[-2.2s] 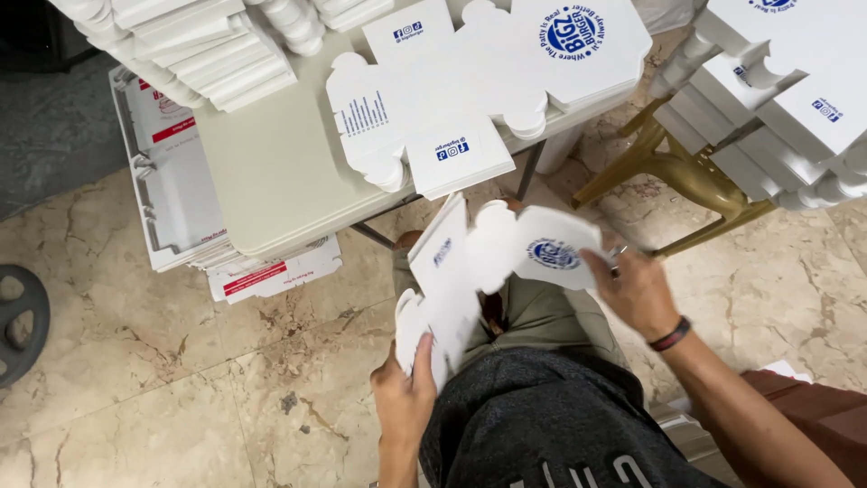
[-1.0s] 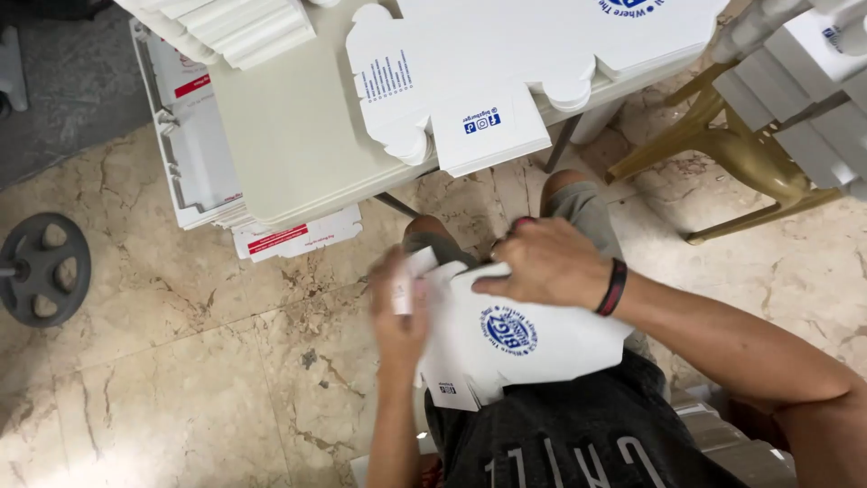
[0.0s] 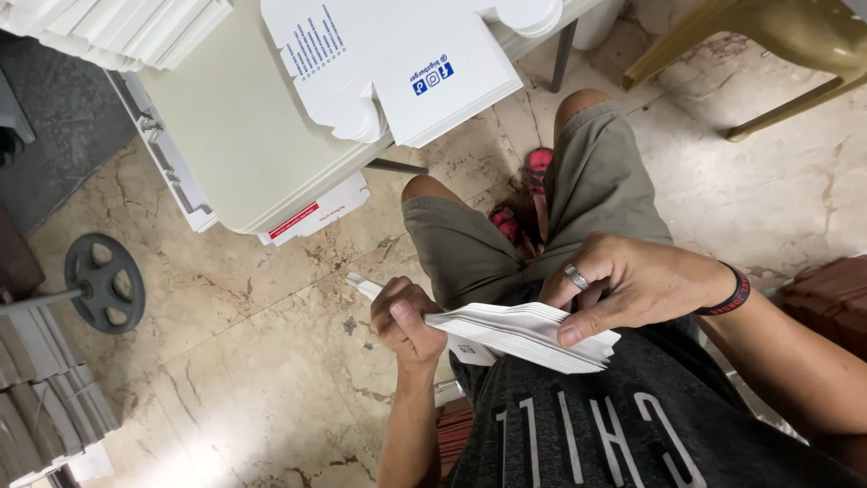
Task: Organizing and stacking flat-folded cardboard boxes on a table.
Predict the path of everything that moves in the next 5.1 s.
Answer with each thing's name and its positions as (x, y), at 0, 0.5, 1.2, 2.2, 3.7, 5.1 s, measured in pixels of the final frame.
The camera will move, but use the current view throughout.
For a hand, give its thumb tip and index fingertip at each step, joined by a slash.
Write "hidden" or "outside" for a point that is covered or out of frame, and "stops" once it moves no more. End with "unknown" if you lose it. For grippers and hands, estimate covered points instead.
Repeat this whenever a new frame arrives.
small bundle of flat white burger boxes: (504, 333) (508, 341) (505, 329) (505, 331) (437, 270) hidden
stack of flat white burger boxes: (400, 47) (400, 47) (400, 47) (400, 47) (400, 47) outside
left hand: (401, 303)/(435, 322) (400, 308)/(438, 326) (406, 307)/(431, 321) (411, 307)/(433, 327) (98, 420)/(179, 436) (339, 32)/(285, 27)
right hand: (564, 345)/(545, 342) (567, 351)/(537, 344) (553, 359)/(513, 317) (552, 361)/(510, 318) (516, 228)/(487, 200) outside

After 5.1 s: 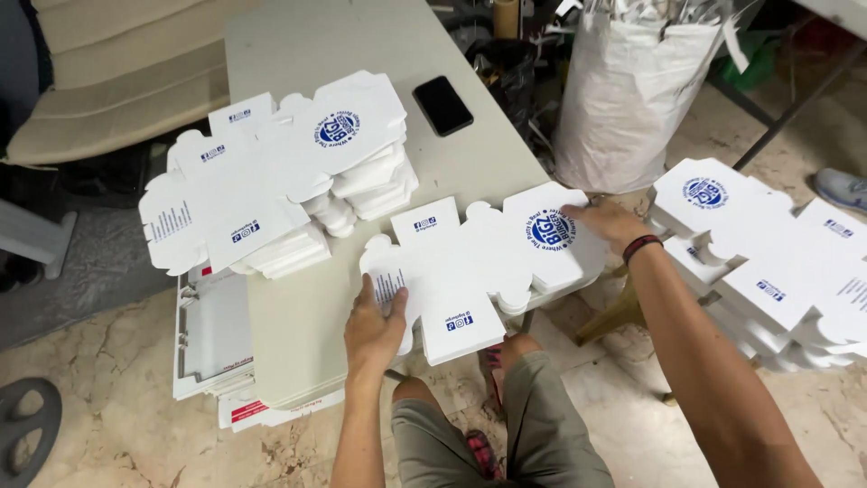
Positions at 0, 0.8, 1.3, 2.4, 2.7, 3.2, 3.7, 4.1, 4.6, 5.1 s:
stack of flat white burger boxes: (477, 264) (433, 266) (442, 288) (858, 233) (701, 215) (462, 272) (443, 265) (472, 263) (809, 218) (823, 228)
left hand: (402, 292)/(366, 279) (301, 308)/(286, 271) (334, 332)/(270, 285) (662, 189)/(658, 154) (504, 245)/(487, 219) (337, 324)/(306, 296) (338, 324)/(308, 298) (343, 324)/(334, 310) (660, 161)/(656, 142) (710, 181)/(680, 169)
right hand: (562, 205)/(588, 207) (568, 249)/(579, 199) (586, 253)/(591, 222) outside (832, 269)/(857, 230) (595, 229)/(591, 195) (583, 217)/(583, 173) (613, 227)/(616, 197) outside outside

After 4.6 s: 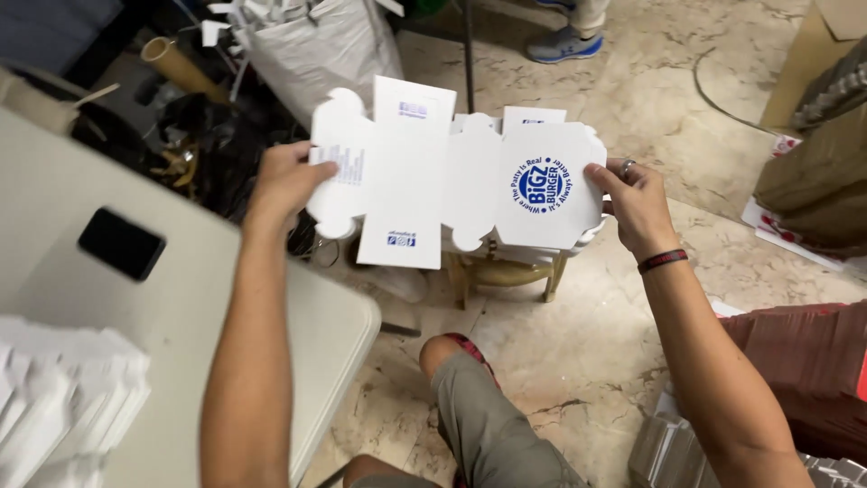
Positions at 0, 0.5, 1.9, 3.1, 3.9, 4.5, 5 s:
stack of flat white burger boxes: (454, 174) (488, 176) (444, 145) stops
left hand: (342, 171)/(330, 153) (409, 147)/(388, 144) outside outside outside outside outside
right hand: (584, 168)/(586, 167) (604, 148)/(613, 159) (180, 371)/(196, 333) outside outside outside outside

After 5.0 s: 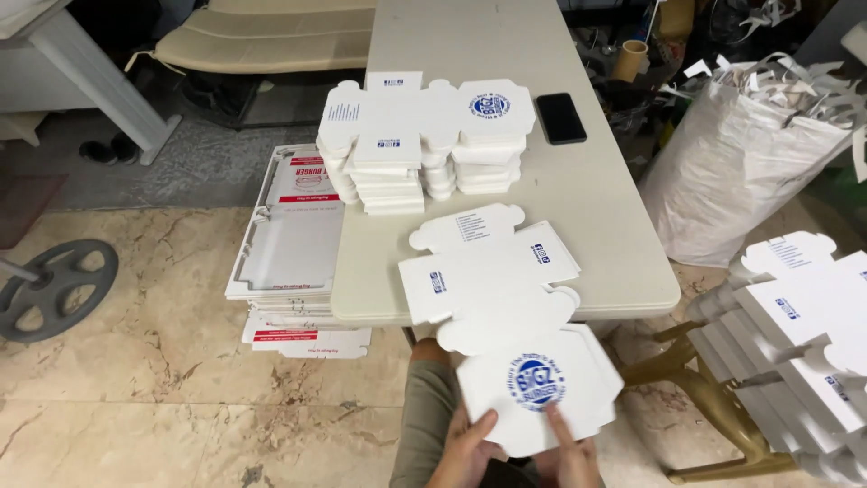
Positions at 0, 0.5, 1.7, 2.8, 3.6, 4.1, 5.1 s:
thick bundle of flat white burger boxes: (508, 319) (452, 309) (455, 232) (457, 231) (546, 487) (468, 439) (474, 439)
left hand: (492, 409)/(490, 376) (388, 390)/(404, 367) (349, 269)/(312, 222) (370, 280)/(348, 264) (376, 449)/(408, 431) (384, 437)/(384, 442) (361, 401)/(343, 376)
right hand: (548, 409)/(556, 402) (490, 238)/(490, 226) (566, 233)/(575, 168) (535, 206)/(566, 178) (564, 334)/(511, 313) (548, 383)/(508, 304) (420, 404)/(455, 377)

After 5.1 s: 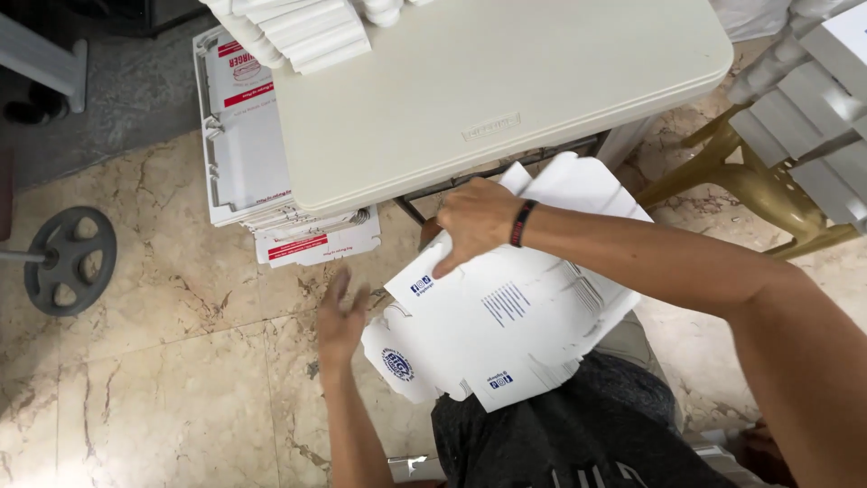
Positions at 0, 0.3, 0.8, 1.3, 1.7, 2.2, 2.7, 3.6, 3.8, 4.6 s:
thick bundle of flat white burger boxes: (501, 298) (515, 305) (532, 315) (521, 329) (530, 323) (546, 330) (554, 334) (559, 319) (576, 324) (560, 317)
left hand: (373, 290)/(348, 271) (421, 219)/(435, 250) (425, 248)/(442, 284) (441, 240)/(476, 221) (444, 249)/(470, 283) (461, 246)/(463, 283) (468, 257)/(473, 287) (442, 279)/(473, 288) (438, 297)/(468, 296) (414, 298)/(451, 303)
right hand: (433, 277)/(467, 240) (436, 282)/(455, 252) (467, 305)/(477, 260) (464, 280)/(484, 273) (490, 321)/(512, 270) (498, 302)/(525, 276) (493, 315)/(514, 291) (650, 344)/(606, 317) (665, 341)/(605, 325) (619, 275)/(589, 239)

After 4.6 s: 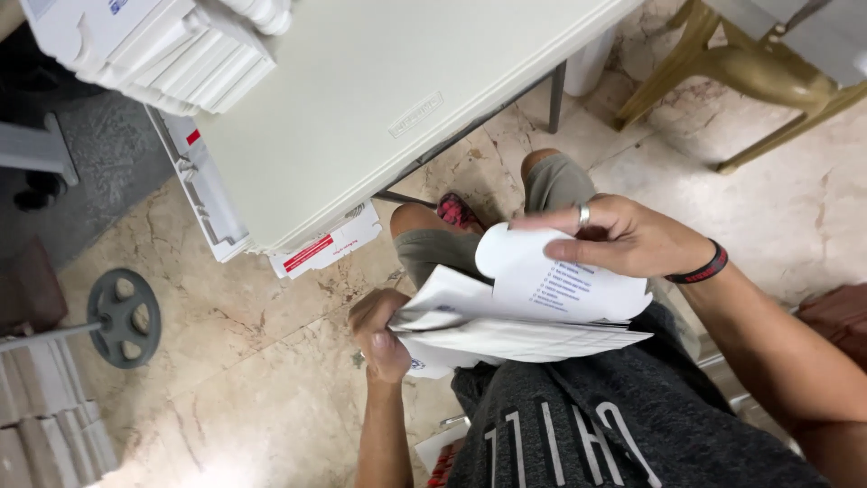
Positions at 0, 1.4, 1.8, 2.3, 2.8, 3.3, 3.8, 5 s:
thick bundle of flat white burger boxes: (515, 312) (505, 295) (503, 292) (502, 296) (505, 294) (496, 293) (501, 292) (490, 297)
left hand: (368, 332)/(417, 314) (373, 282)/(410, 290) (371, 289)/(408, 295) (376, 286)/(413, 293) (377, 290)/(411, 294) (376, 286)/(417, 288) (377, 297)/(412, 294) (384, 297)/(411, 296)
right hand: (562, 257)/(523, 227) (545, 269)/(511, 238) (541, 257)/(505, 228) (540, 273)/(508, 239) (536, 265)/(503, 238) (537, 293)/(500, 247) (538, 292)/(504, 250) (523, 261)/(496, 237)

